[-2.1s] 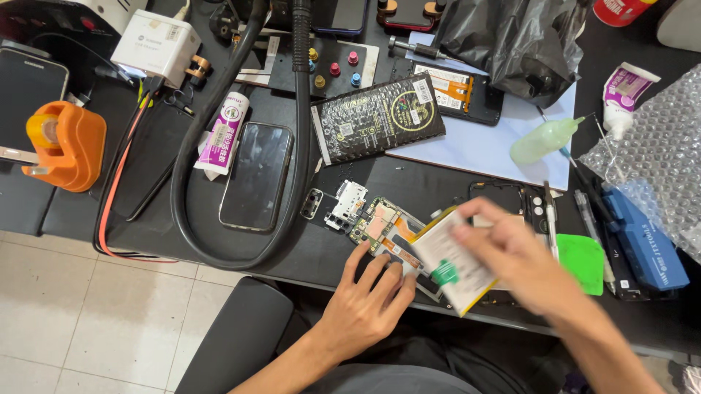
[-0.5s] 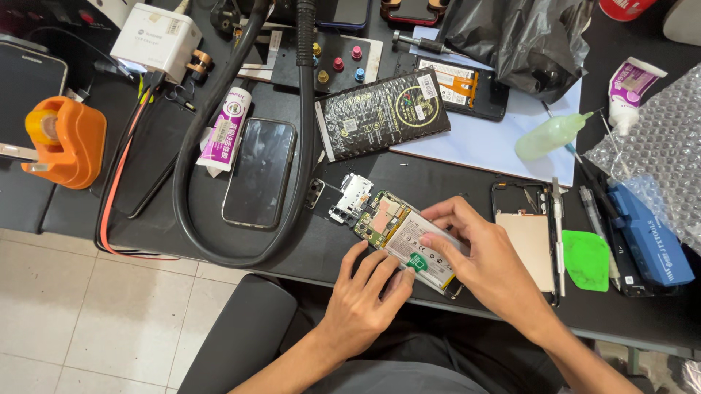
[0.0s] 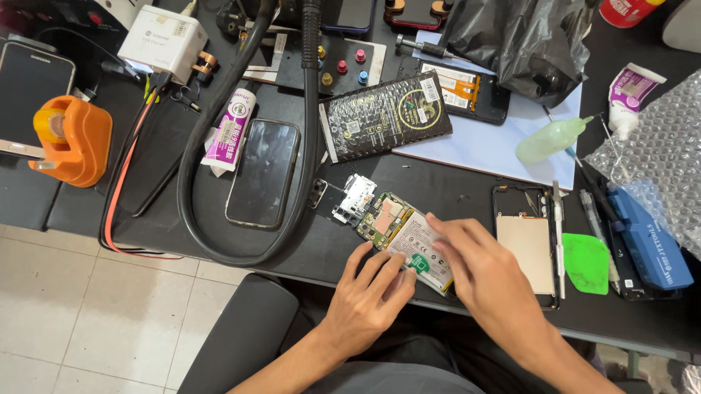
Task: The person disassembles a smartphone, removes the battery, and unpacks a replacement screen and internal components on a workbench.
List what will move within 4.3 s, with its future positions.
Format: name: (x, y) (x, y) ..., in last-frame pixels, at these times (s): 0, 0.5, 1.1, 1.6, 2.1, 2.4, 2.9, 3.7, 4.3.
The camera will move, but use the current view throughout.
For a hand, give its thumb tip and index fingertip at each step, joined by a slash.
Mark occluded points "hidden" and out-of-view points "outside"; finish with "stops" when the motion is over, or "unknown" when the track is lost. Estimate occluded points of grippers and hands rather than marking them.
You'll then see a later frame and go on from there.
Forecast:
opened phone chassis with circuit board: (409, 242) (410, 242) (406, 238) (407, 236) (412, 244) (401, 230) stops
replacement screen with flex cable: hidden hidden hidden hidden outside outside outside (570, 245) (501, 253)
left hand: (402, 284)/(410, 270) (404, 283)/(411, 272) (403, 280)/(413, 264) (397, 288)/(410, 258) (414, 280)/(437, 250) (500, 273)/(530, 247) (660, 284)/(689, 263) (556, 239)/(563, 228) (482, 263)/(482, 256)
right hand: (438, 249)/(432, 219) (448, 266)/(436, 231) (447, 274)/(434, 230) (440, 267)/(419, 225) outside outside outside (634, 279)/(575, 255) (498, 209)/(472, 195)

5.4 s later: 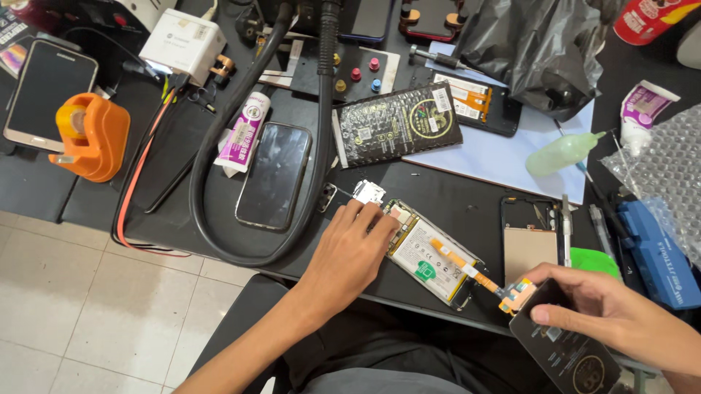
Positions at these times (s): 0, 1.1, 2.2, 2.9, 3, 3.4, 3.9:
replacement screen with flex cable: (564, 345) (555, 345) (562, 347) (533, 317) (525, 313) (517, 312) (519, 324)
left hand: (389, 239)/(393, 221) (377, 243)/(394, 227) (393, 269)/(396, 240) (388, 271)/(394, 240) (389, 269)/(394, 240) (378, 261)/(380, 238) (376, 260)/(382, 228)
right hand: (533, 314)/(520, 297) (518, 320)/(504, 301) (522, 323)/(505, 307) (509, 296)/(495, 277) (501, 292)/(487, 271) (494, 292)/(481, 268) (486, 299)/(474, 281)

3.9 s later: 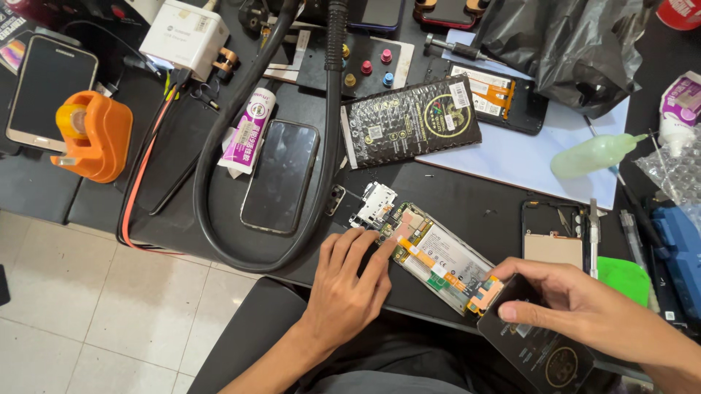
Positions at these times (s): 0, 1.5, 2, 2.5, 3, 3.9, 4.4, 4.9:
replacement screen with flex cable: (537, 339) (545, 344) (546, 347) (548, 347) (547, 345) (547, 341) (547, 333) (546, 324)
left hand: (384, 269)/(391, 237) (386, 277)/(404, 245) (382, 274)/(401, 246) (381, 278)/(403, 245) (385, 273)/(405, 239) (386, 266)/(411, 231) stops

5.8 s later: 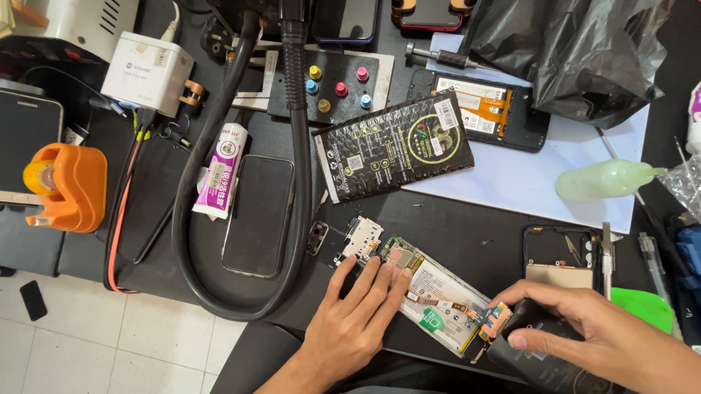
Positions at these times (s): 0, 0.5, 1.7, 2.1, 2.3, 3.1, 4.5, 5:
opened phone chassis with circuit board: (436, 298) (436, 298) (441, 316) (441, 321) (437, 322) stops
replacement screen with flex cable: (556, 356) (555, 356) (572, 389) outside outside outside stops
left hand: (376, 305)/(402, 272) (377, 305)/(403, 273) (386, 327)/(398, 296) (394, 330)/(395, 299) (395, 332)/(394, 300) (373, 358)/(390, 335) (384, 370)/(411, 342) (383, 367)/(410, 342)
right hand: (511, 341)/(497, 316) (509, 341)/(497, 318) (515, 354)/(498, 297) (512, 371)/(488, 310) (503, 370)/(481, 308) (514, 368)/(491, 306) (503, 361)/(491, 302) (502, 362)/(491, 303)

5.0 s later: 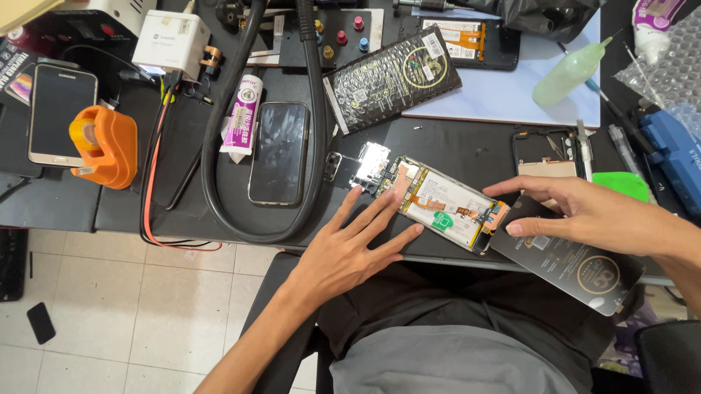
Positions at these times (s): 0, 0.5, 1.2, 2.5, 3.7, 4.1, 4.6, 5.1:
opened phone chassis with circuit board: (440, 204) (439, 202) (440, 201) hidden (440, 201) (440, 202) (441, 203) (458, 213)

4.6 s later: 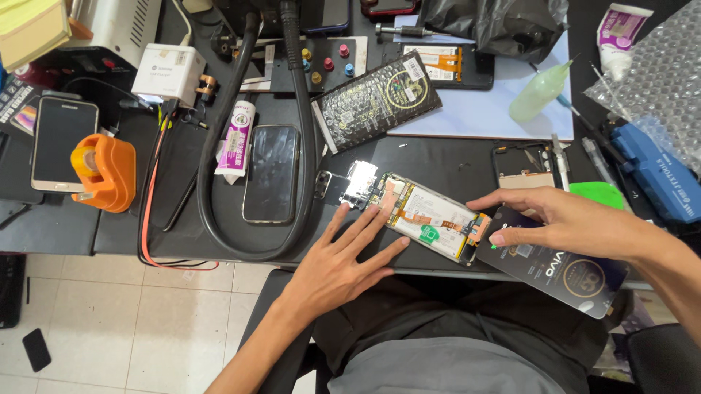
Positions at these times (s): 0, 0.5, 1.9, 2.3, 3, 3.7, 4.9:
opened phone chassis with circuit board: (427, 218) (443, 227) (426, 207) (428, 207) (422, 213) stops
replacement screen with flex cable: (551, 260) (558, 263) (538, 200) (538, 202) (544, 201) (541, 187) (546, 196)
black printed bubble pouch: (376, 102) (376, 102) (376, 102) (376, 102) (381, 95) (451, 246) (481, 231)
left hand: (391, 273)/(405, 237) (432, 259)/(465, 194) (443, 240)/(446, 169) (446, 237)/(445, 166) (372, 129)/(389, 83) (429, 267)/(444, 254) (503, 267)/(475, 211)
right hand: (490, 241)/(469, 211) (492, 251)/(472, 210) (500, 242)/(480, 169) (498, 242)/(482, 170) (501, 239)/(481, 166) (502, 223)/(478, 154) (503, 237)/(476, 162)

